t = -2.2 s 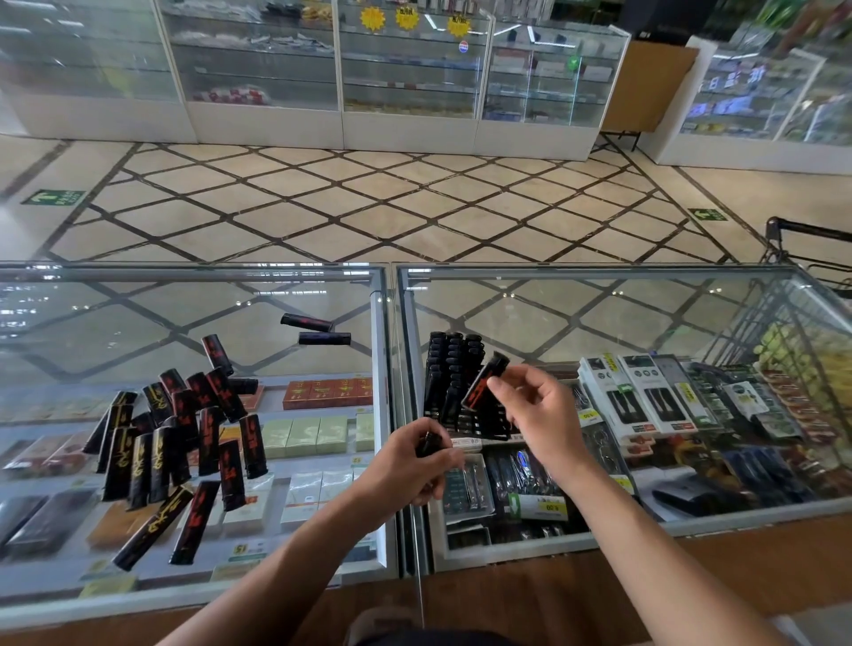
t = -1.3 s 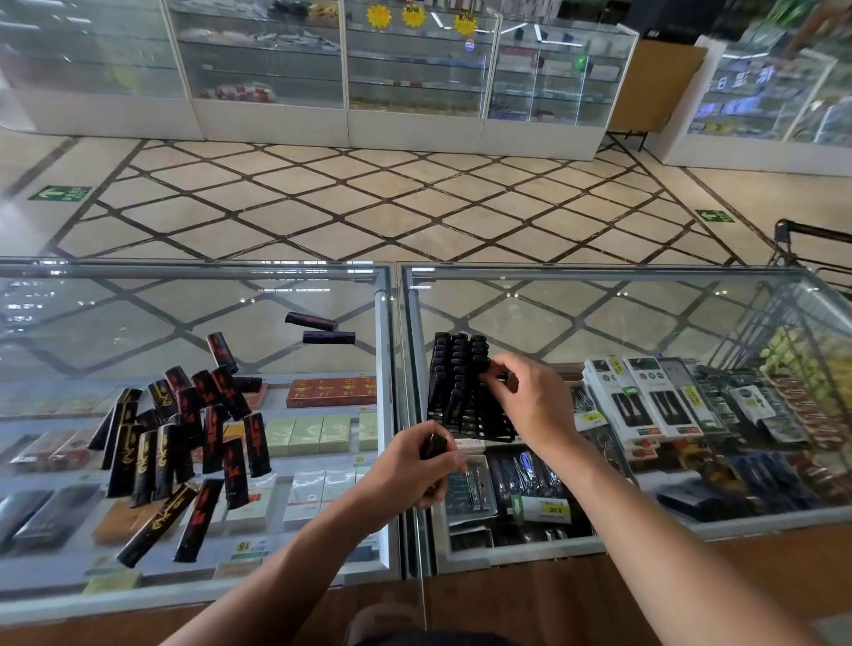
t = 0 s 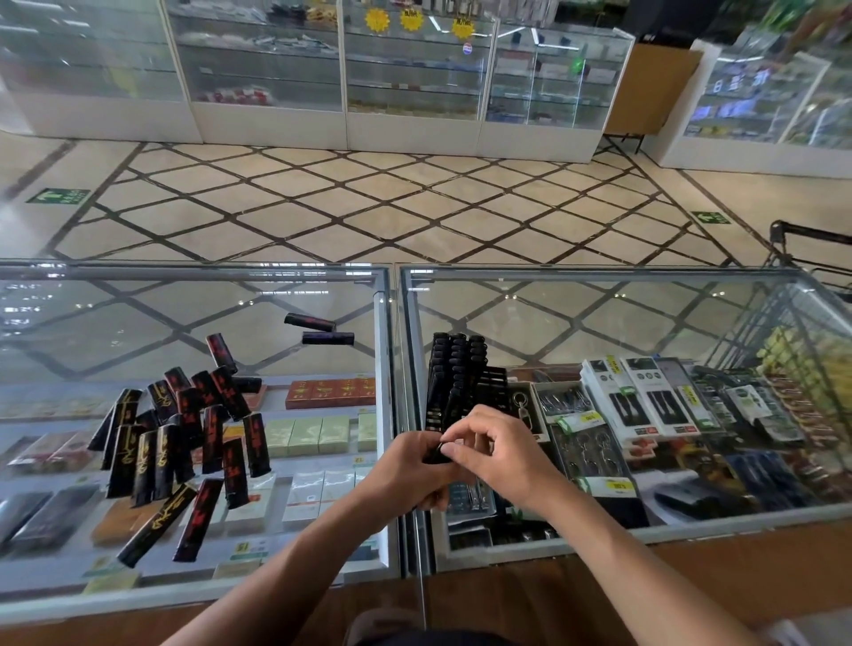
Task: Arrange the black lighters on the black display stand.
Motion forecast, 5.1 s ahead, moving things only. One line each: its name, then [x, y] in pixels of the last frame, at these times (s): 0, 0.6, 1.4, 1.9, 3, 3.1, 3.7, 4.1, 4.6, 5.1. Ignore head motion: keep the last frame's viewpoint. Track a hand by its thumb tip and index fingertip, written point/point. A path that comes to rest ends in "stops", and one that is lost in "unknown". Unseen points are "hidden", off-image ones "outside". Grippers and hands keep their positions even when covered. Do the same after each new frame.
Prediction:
black lighter with red print: [438, 453] [457, 426] [462, 421] [493, 378] [482, 385] hidden hidden hidden hidden hidden
left hand: [472, 468]/[466, 471] [466, 442]/[466, 466] [460, 448]/[452, 453] [428, 460]/[437, 423] [427, 450]/[436, 422] [426, 450]/[437, 422] [424, 454]/[438, 418] [424, 453]/[437, 418] [410, 451]/[414, 413] [249, 417]/[214, 371]
right hand: [445, 448]/[444, 442] [481, 405]/[479, 406] [471, 421]/[470, 403] [502, 380]/[503, 368] [486, 401]/[496, 372] [488, 409]/[496, 385] [488, 408]/[482, 361] [493, 412]/[494, 357] [483, 435]/[489, 409] [479, 441]/[479, 413]

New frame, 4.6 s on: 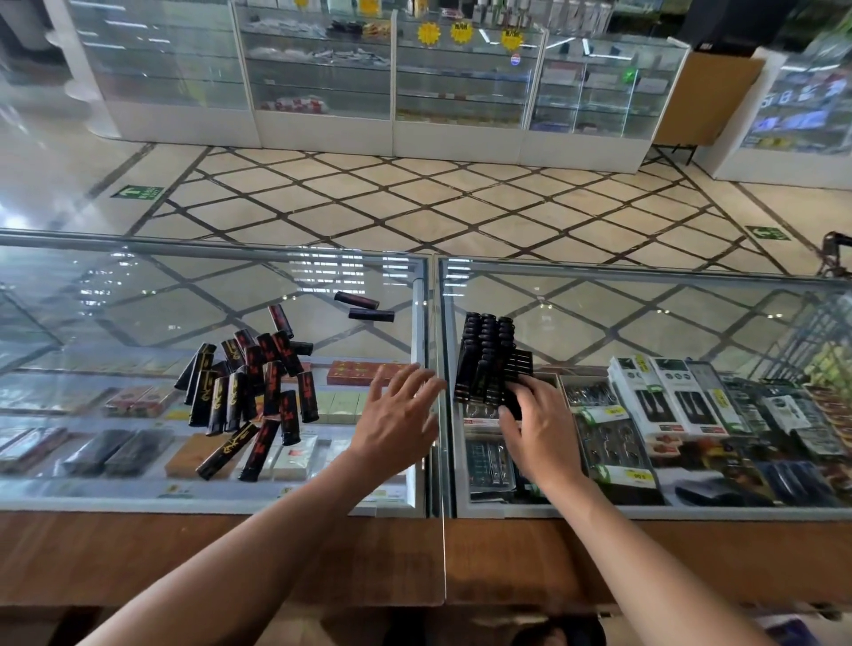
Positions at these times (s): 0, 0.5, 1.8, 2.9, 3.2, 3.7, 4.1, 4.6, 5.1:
black lighter with gold print: hidden hidden hidden [322, 362] [330, 345] [392, 386] [440, 424] [493, 442] [505, 440]
black lighter with gold print: hidden hidden hidden [317, 369] [325, 352] [383, 389] [433, 430] [486, 447] [498, 444]
black lighter with gold print: hidden hidden hidden [313, 379] [318, 350] [372, 393] [426, 436] [480, 452] [491, 447]
pile of black lighters: [256, 369] [254, 372] [374, 377] [389, 363] stops
black lighter with red print: [260, 450] [260, 450] [330, 436] [326, 443] stops
left hand: [438, 414]/[443, 381] [303, 371]/[276, 332] [349, 398]/[345, 335] [331, 366]/[320, 358] [346, 346]/[333, 341] [405, 354]/[405, 367] [465, 405]/[453, 410] [514, 431]/[505, 416] [523, 411]/[524, 429]
right hand: [505, 407]/[513, 385] [501, 412]/[503, 388] [491, 421]/[495, 392] [491, 421]/[494, 391] [490, 421]/[494, 390] [493, 420]/[494, 392] [505, 408]/[503, 389] [467, 485]/[480, 375] [482, 479]/[486, 380]

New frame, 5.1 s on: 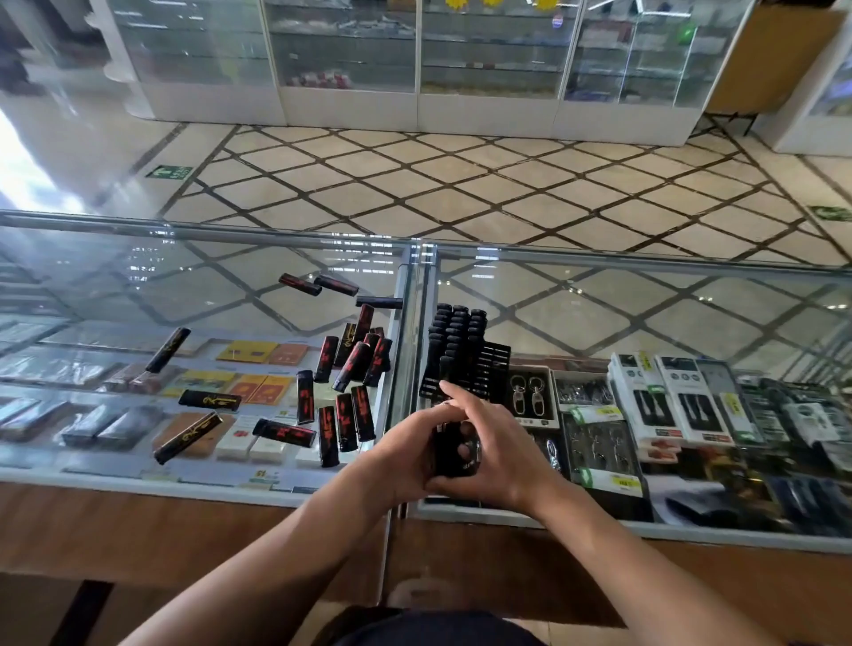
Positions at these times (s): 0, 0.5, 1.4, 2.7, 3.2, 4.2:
black lighter with gold print: [455, 444] [452, 433] [460, 417] [491, 323] stops
left hand: [477, 414]/[475, 434] [468, 414]/[481, 417] [460, 405]/[474, 408] [466, 411]/[474, 412] [464, 416]/[472, 412] [465, 416]/[477, 404]
right hand: [427, 484]/[443, 379] [481, 406]/[480, 394] [474, 430]/[467, 411] [497, 335]/[491, 299] [502, 340]/[500, 299] [448, 443]/[449, 425]

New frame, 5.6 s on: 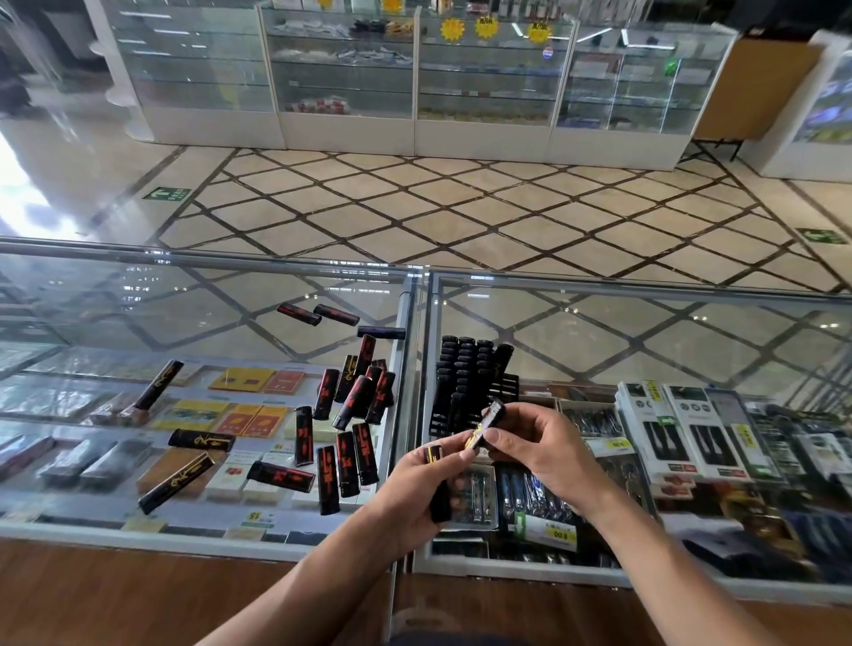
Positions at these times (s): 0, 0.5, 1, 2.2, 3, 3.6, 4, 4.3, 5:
black lighter with gold print: [483, 426] [514, 383] [506, 366] [498, 364] [500, 367] [500, 367] [500, 367] [500, 367] hidden
black lighter with gold print: [438, 485] [438, 485] [438, 484] [437, 484] [440, 483] [466, 449] [481, 431] [487, 436] [513, 380]
left hand: [477, 460]/[487, 444] [477, 462]/[481, 447] [472, 461]/[481, 448] [473, 461]/[482, 450] [413, 419]/[480, 448] [450, 439]/[478, 462] [464, 458]/[479, 461] [469, 460]/[482, 453] [446, 484]/[456, 436]
right hand: [487, 435]/[484, 423] [520, 391]/[527, 376] [514, 372]/[518, 360] [504, 377]/[506, 357] [482, 427]/[481, 424] [478, 425]/[481, 423] [502, 413]/[487, 405] [492, 445]/[485, 414] [507, 402]/[516, 387]

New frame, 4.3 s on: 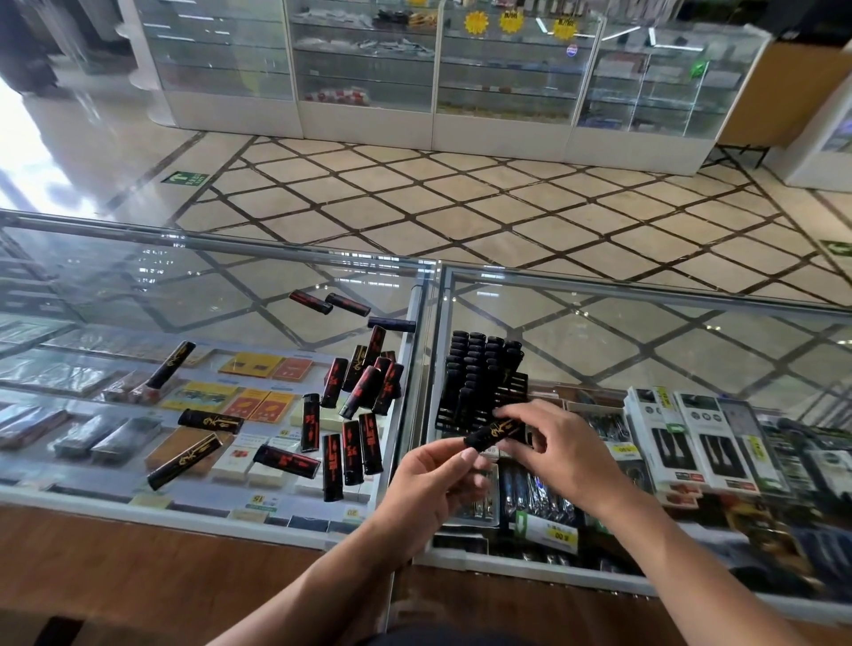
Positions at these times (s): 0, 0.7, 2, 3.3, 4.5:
black lighter with gold print: [494, 433] [524, 378] [508, 371] hidden hidden
black lighter with red print: [370, 442] [370, 442] [370, 442] [384, 446] [452, 446]
black lighter with red print: [351, 452] [351, 452] [351, 452] hidden [426, 466]
black lighter with red print: [332, 466] [332, 466] [332, 466] hidden [420, 486]
left hand: [475, 455]/[489, 449] [450, 479]/[463, 431] [453, 476]/[462, 433] [398, 463]/[379, 413] [460, 429]/[447, 437]
right hand: [499, 443]/[493, 411] [515, 401]/[526, 386] [502, 421]/[510, 426] [505, 424]/[506, 427] [482, 455]/[488, 445]

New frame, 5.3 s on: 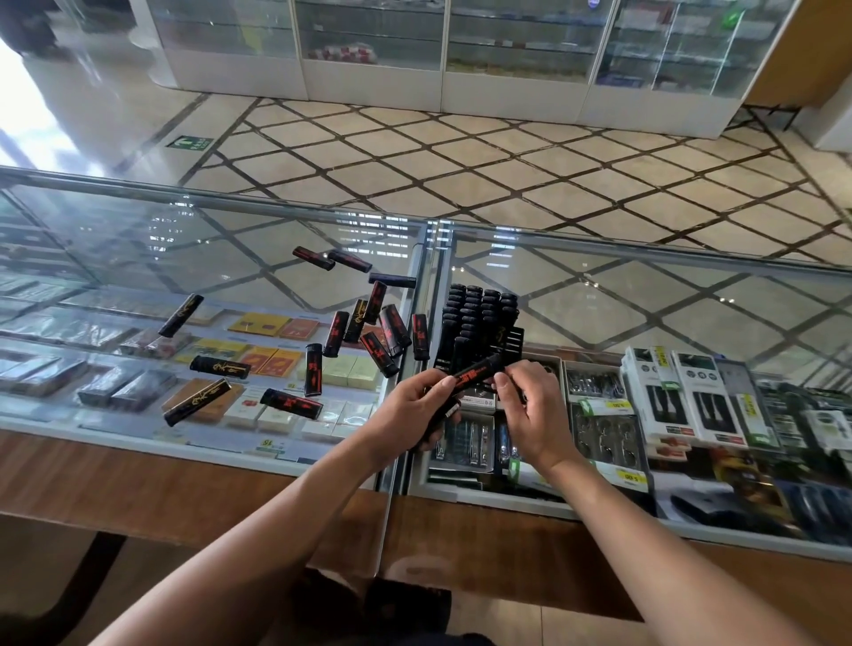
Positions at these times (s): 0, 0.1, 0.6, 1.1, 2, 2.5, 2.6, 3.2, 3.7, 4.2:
black lighter with red print: [475, 373] [478, 375] [485, 372] [499, 344] [495, 342] hidden hidden hidden hidden hidden
black lighter with red print: [437, 421] [439, 420] [442, 415] [439, 412] [444, 421] [472, 405] [472, 401] [512, 369] [525, 318] [518, 321]
left hand: [451, 381]/[459, 394] [455, 382]/[462, 393] [467, 395]/[473, 398] [437, 391]/[459, 396] [457, 393]/[457, 392] [455, 382]/[447, 391] [453, 379]/[447, 387] [458, 383]/[461, 399] [448, 382]/[451, 406] [451, 384]/[447, 408]
right hand: [500, 372]/[495, 385] [491, 379]/[487, 386] [491, 381]/[493, 384] [497, 351]/[501, 342] [491, 345]/[504, 354] [481, 404]/[482, 385] [474, 417]/[477, 392] [504, 376]/[512, 382] [527, 322]/[536, 313] [520, 322]/[528, 314]

